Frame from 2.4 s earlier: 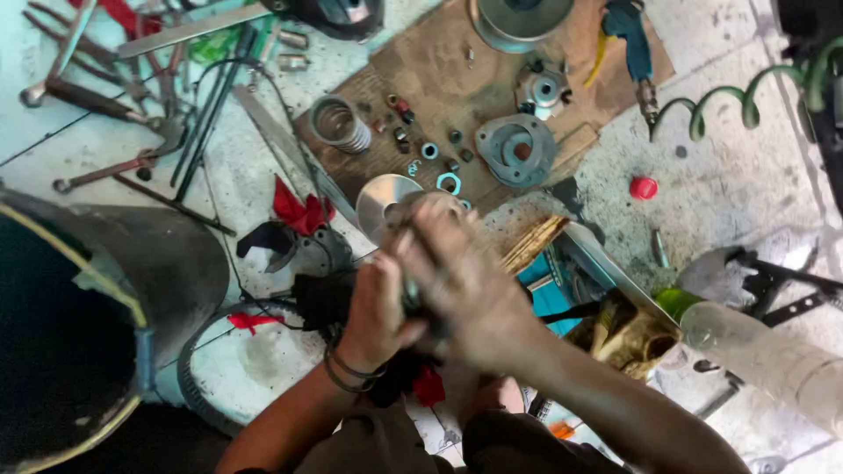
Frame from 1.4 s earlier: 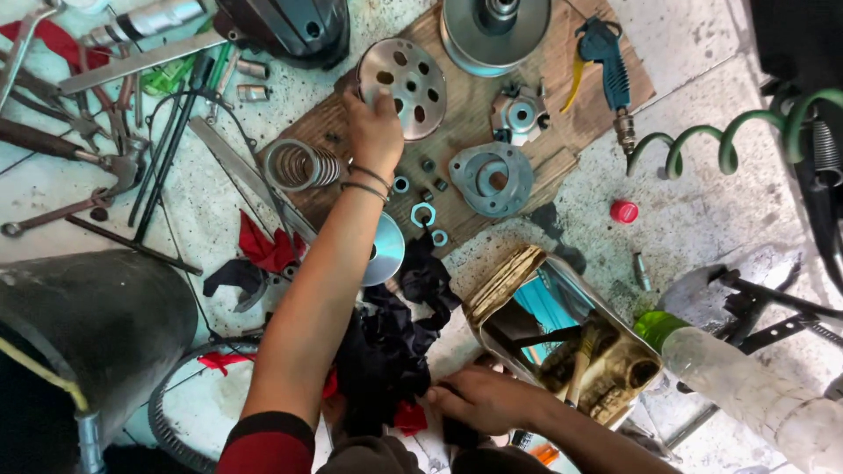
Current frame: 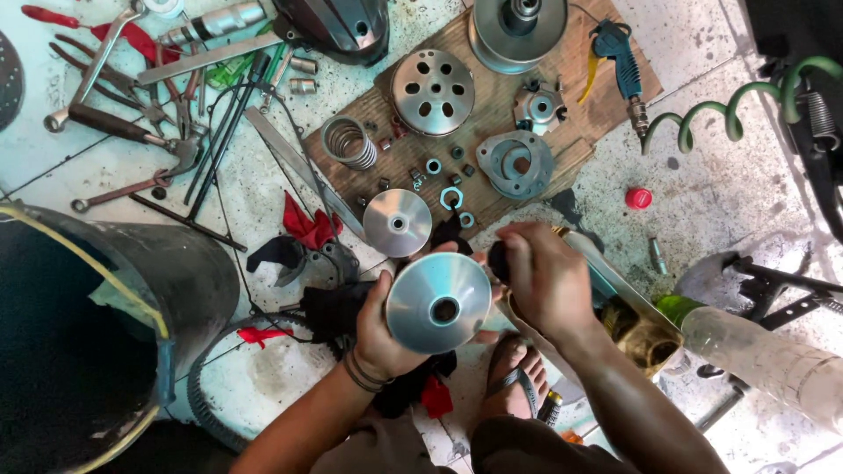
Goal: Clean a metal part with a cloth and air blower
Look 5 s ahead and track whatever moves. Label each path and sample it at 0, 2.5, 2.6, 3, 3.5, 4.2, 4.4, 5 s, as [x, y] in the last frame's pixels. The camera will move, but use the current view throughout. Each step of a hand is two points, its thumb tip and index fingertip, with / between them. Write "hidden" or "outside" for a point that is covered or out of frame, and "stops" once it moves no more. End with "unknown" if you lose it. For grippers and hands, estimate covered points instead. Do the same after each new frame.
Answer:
conical aluminium variator pulley with ribbed back: [439, 303] [424, 306] [424, 311] [433, 273] [435, 280] [386, 264] [421, 267] [406, 275]
black wiping cloth: [501, 261] [457, 291] [445, 257] [396, 289] [379, 310] [411, 289] [371, 295] [434, 246]
left hand: [383, 256]/[445, 243] [382, 269]/[397, 260] [364, 296]/[373, 262] [364, 292]/[374, 259] [384, 268]/[440, 253] [328, 256]/[386, 218] [367, 269]/[413, 264] [352, 253]/[389, 229]
right hand: [510, 236]/[500, 232] [425, 277]/[443, 246] [415, 280]/[428, 249] [393, 375]/[373, 337] [417, 380]/[398, 339] [440, 337]/[405, 318] [405, 338]/[380, 324] [449, 285]/[431, 279]

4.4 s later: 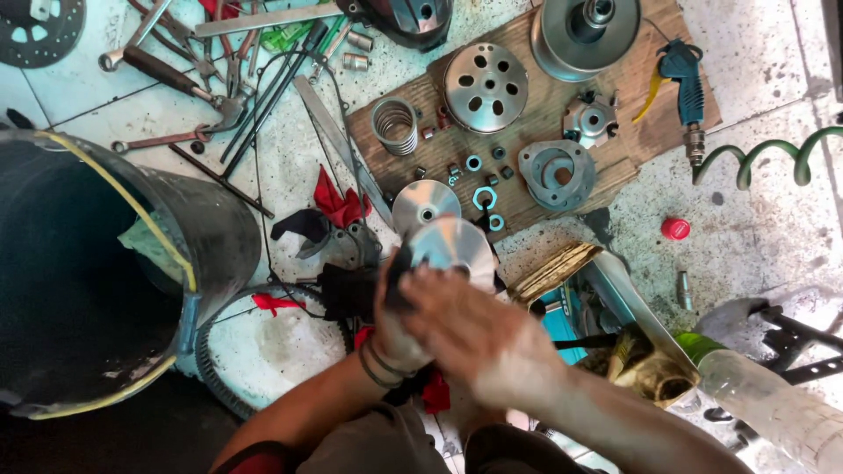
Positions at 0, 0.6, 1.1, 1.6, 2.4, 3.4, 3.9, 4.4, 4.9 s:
conical aluminium variator pulley with ribbed back: [448, 261] [432, 266] [462, 316] [490, 260] [504, 290] [462, 272] [432, 239] [447, 266] [459, 293]
black wiping cloth: [400, 280] [471, 242] [489, 250] [538, 253] [560, 253] [446, 319] [409, 341] [514, 253] [479, 265]
left hand: [394, 254]/[440, 256] [382, 236]/[423, 217] [421, 262]/[467, 259] [464, 246]/[490, 243] [471, 315]/[475, 262] [403, 260]/[420, 224] [362, 223]/[383, 196] [427, 251]/[428, 235] [435, 262]/[455, 252]
right hand: [428, 329]/[405, 311] [481, 283]/[462, 275] [508, 282]/[500, 258] [535, 265]/[545, 233] [590, 257]/[546, 248] [459, 309]/[450, 290] [395, 321]/[403, 308] [510, 273]/[528, 257] [464, 281]/[478, 224]

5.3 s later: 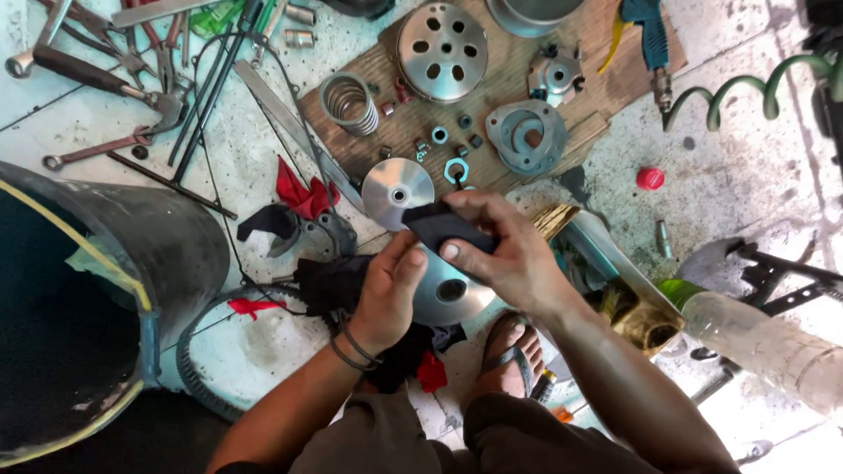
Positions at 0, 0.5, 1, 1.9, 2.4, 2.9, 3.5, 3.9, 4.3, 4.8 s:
conical aluminium variator pulley with ribbed back: [449, 280] [439, 282] [437, 282] [434, 276] [427, 264] [427, 263] [445, 276] [449, 288] [446, 281] [443, 282]
black wiping cloth: [445, 228] [460, 243] [481, 260] [496, 260] [504, 249] [489, 250] [471, 251] [457, 230] [489, 280] [466, 285]
left hand: [417, 251]/[430, 251] [404, 248]/[423, 237] [398, 256]/[421, 252] [379, 249]/[406, 251] [385, 253]/[399, 242] [372, 249]/[397, 235] [407, 254]/[426, 246] [416, 256]/[434, 254] [404, 257]/[434, 253] [457, 269]/[456, 259]
right hand: [445, 251]/[452, 199] [458, 259]/[455, 236] [474, 289]/[461, 238] [527, 286]/[454, 249] [518, 276]/[456, 232] [526, 207]/[527, 205] [471, 261]/[459, 252] [465, 258]/[454, 240] [462, 274]/[481, 212] [452, 242]/[462, 240]

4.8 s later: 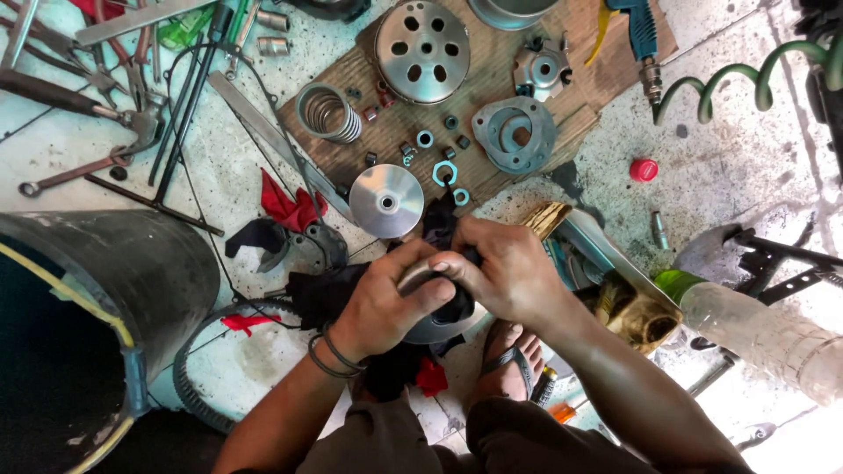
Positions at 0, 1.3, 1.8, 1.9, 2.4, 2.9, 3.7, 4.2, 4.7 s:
conical aluminium variator pulley with ribbed back: [432, 299] [429, 296] [423, 278] [410, 266] [408, 264] [410, 259] [402, 242] [455, 263] [433, 245]
black wiping cloth: [454, 302] [439, 247] [431, 198] [407, 239] [406, 229] [405, 215] [442, 264] [490, 214] [511, 245]
left hand: [445, 286]/[444, 273] [396, 254]/[419, 254] [366, 245]/[415, 218] [342, 232]/[380, 211] [334, 223]/[367, 199] [329, 231]/[370, 201] [295, 217]/[373, 199] [344, 226]/[406, 212] [356, 226]/[417, 202]
right hand: [438, 260]/[450, 255] [428, 315]/[434, 254] [398, 349]/[411, 243] [393, 372]/[388, 281] [373, 357]/[374, 258] [384, 334]/[382, 238] [415, 379]/[414, 291] [482, 280]/[484, 227] [516, 284]/[520, 268]

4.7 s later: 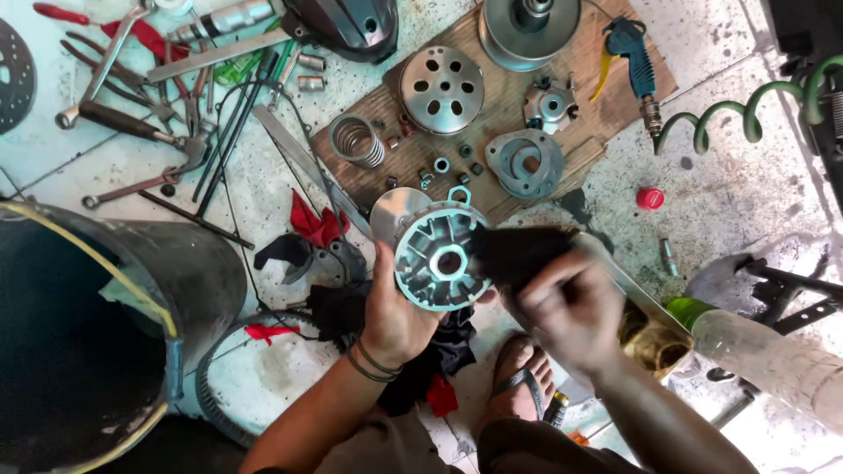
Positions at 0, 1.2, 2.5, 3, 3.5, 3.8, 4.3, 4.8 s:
conical aluminium variator pulley with ribbed back: [445, 258] [446, 265] [465, 290] [474, 308] [461, 279] [460, 261] [443, 255] [441, 270]
black wiping cloth: [516, 255] [568, 247] [490, 249] [486, 264] [507, 253] [460, 301] [451, 292] [545, 270]
left hand: [376, 237]/[432, 219] [385, 250]/[425, 223] [441, 268]/[472, 263] [442, 283]/[450, 298] [428, 275]/[454, 255] [430, 273]/[426, 229] [409, 279]/[402, 232] [387, 284]/[406, 236]
right hand: [521, 290]/[524, 277] [550, 265]/[558, 249] [486, 285]/[479, 269] [486, 306]/[478, 276] [495, 293]/[498, 273] [453, 317]/[445, 288] [449, 318]/[446, 285] [535, 264]/[532, 242]

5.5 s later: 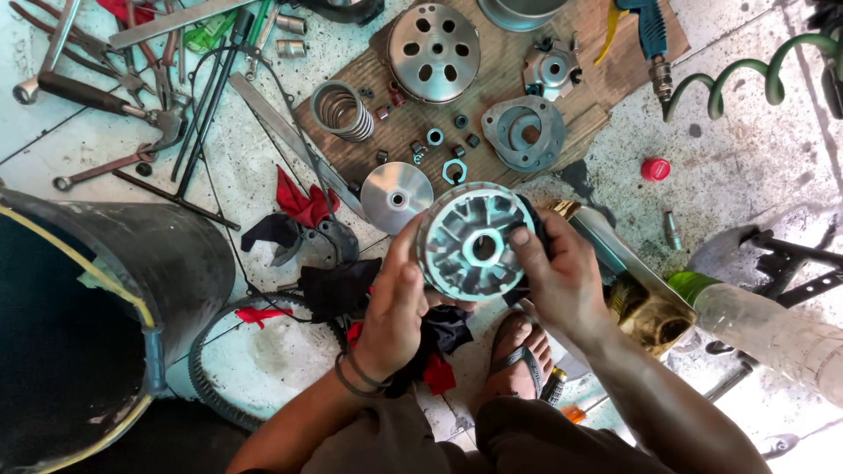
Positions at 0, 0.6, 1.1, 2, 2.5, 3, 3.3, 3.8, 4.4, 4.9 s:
conical aluminium variator pulley with ribbed back: [478, 244] [494, 261] [494, 260] [434, 280] [395, 260] [396, 265] [394, 254] [417, 290] [419, 275] [390, 243]
black wiping cloth: [532, 244] [553, 239] [561, 245] [441, 277] [437, 273] [432, 263] [423, 275] [412, 254] [414, 226] [391, 261]
left hand: [407, 265]/[421, 212] [439, 314]/[430, 236] [433, 300]/[428, 229] [374, 254]/[446, 213] [330, 241]/[406, 198] [338, 241]/[414, 211] [341, 237]/[412, 206] [385, 265]/[403, 230] [366, 245]/[408, 208] [289, 210]/[387, 176]
right hand: [513, 237]/[512, 225] [541, 249]/[529, 229] [546, 258]/[533, 237] [426, 372]/[423, 281] [420, 375]/[411, 298] [413, 381]/[399, 292] [419, 394]/[403, 291] [402, 412]/[389, 280] [391, 403]/[392, 247] [377, 406]/[361, 273]

